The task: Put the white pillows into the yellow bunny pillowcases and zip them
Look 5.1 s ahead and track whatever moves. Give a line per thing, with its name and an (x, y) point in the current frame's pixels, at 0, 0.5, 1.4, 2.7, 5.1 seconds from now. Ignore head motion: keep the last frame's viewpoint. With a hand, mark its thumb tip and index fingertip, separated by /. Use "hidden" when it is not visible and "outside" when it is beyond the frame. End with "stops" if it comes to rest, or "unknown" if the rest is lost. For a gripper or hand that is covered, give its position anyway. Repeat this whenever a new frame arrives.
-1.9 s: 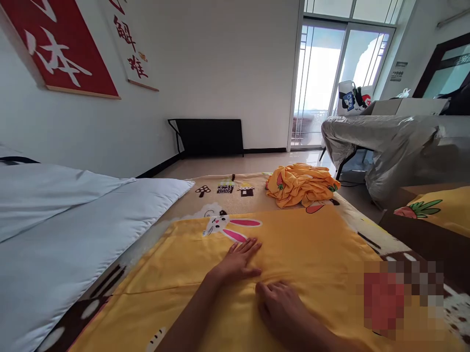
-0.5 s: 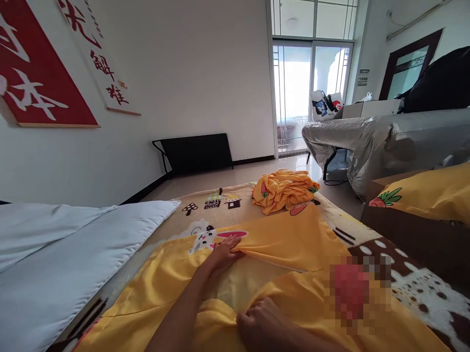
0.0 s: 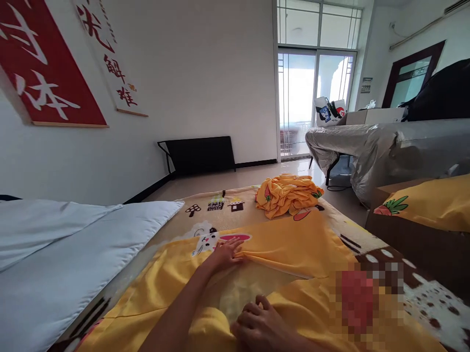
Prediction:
yellow bunny pillowcase: (242, 291) (233, 295) outside outside outside
white pillow: (66, 262) outside hidden (223, 224) (224, 256)
left hand: (243, 257)/(244, 241) (47, 321)/(49, 310) unknown
right hand: (237, 343)/(238, 335) (243, 323)/(243, 332) (262, 294)/(242, 278) (313, 226)/(309, 229) (223, 305)/(208, 280)

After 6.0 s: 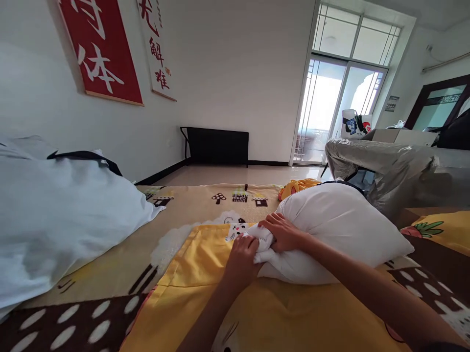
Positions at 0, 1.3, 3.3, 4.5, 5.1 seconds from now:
yellow bunny pillowcase: (279, 308) outside (254, 330) (247, 339) (265, 334)
white pillow: (334, 233) (339, 231) (377, 295) (362, 309) (400, 282)
left hand: (264, 259)/(262, 248) (240, 244)/(242, 245) (249, 262)/(261, 251) (242, 251)/(259, 242) (252, 235)/(267, 230)
right hand: (271, 246)/(260, 228) (283, 245)/(273, 228) (291, 270)/(291, 265) (277, 269)/(278, 262) (265, 262)/(261, 257)

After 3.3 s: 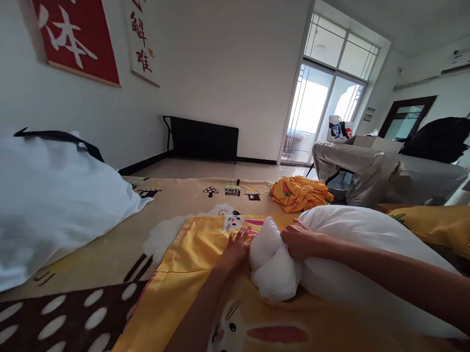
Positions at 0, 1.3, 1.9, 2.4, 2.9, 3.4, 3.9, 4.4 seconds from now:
yellow bunny pillowcase: (253, 308) (252, 311) (266, 305) (278, 302) (287, 320) (278, 323) (305, 319) (286, 319)
white pillow: (360, 264) (349, 275) (376, 255) (357, 246) (371, 253) (368, 253) (369, 254) (389, 258)
left hand: (247, 250)/(258, 240) (243, 237)/(258, 230) (253, 222)/(266, 218) (270, 218)/(270, 219) (281, 224)/(279, 222) (249, 253)/(250, 234) (292, 244)/(291, 229) (277, 248)/(273, 239)
right hand: (290, 251)/(288, 248) (277, 251)/(276, 246) (266, 246)/(261, 242) (276, 237)/(269, 233) (278, 240)/(273, 232) (279, 242)/(273, 233) (273, 240)/(267, 225) (310, 294)/(288, 266)

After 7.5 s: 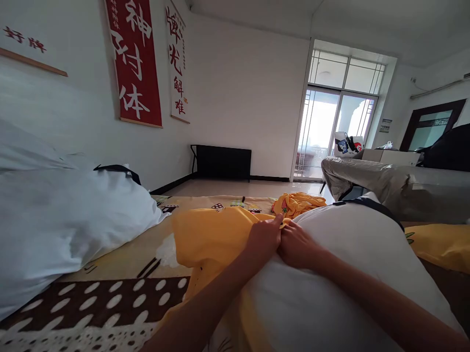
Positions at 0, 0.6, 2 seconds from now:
yellow bunny pillowcase: (217, 254) (213, 261) (243, 259)
white pillow: (345, 279) (341, 282) (349, 270)
left hand: (276, 228)/(279, 223) (265, 221)/(266, 218) (273, 265)/(268, 261)
right hand: (277, 245)/(273, 242) (285, 246)/(286, 239) (299, 278)/(290, 256)

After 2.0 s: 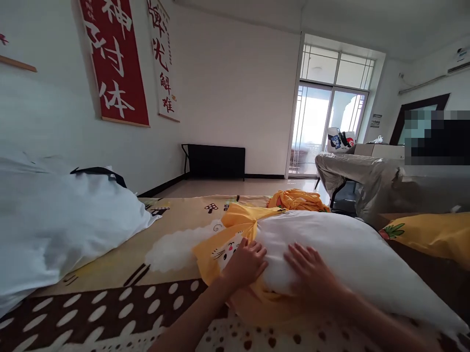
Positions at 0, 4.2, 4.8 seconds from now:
yellow bunny pillowcase: (235, 259) (233, 243) (236, 260)
white pillow: (342, 264) (233, 242) (233, 242)
left hand: (267, 264)/(262, 259) (202, 233)/(205, 226) (201, 226)/(209, 216)
right hand: (293, 275)/(284, 254) (214, 268)/(216, 272) (206, 221)/(216, 226)

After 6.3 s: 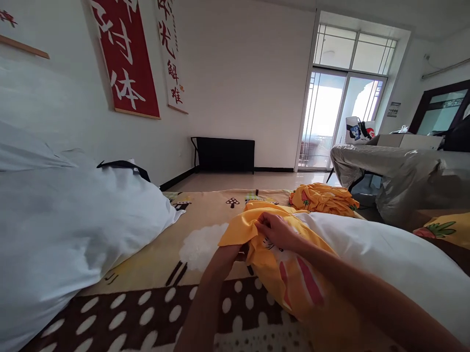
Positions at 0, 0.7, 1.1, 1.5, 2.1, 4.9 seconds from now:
yellow bunny pillowcase: (290, 266) (285, 258) (286, 265) (287, 268) (287, 272) (280, 258)
left hand: (253, 231)/(252, 232) (238, 229)/(236, 223) (243, 229)/(244, 220) (252, 233)/(247, 238) (244, 235)/(242, 236) (221, 255)/(222, 246)
right hand: (256, 224)/(260, 228) (267, 303)/(273, 306) (245, 221)/(254, 227) (247, 217)/(253, 222) (245, 226)/(251, 230) (332, 255)/(327, 251)

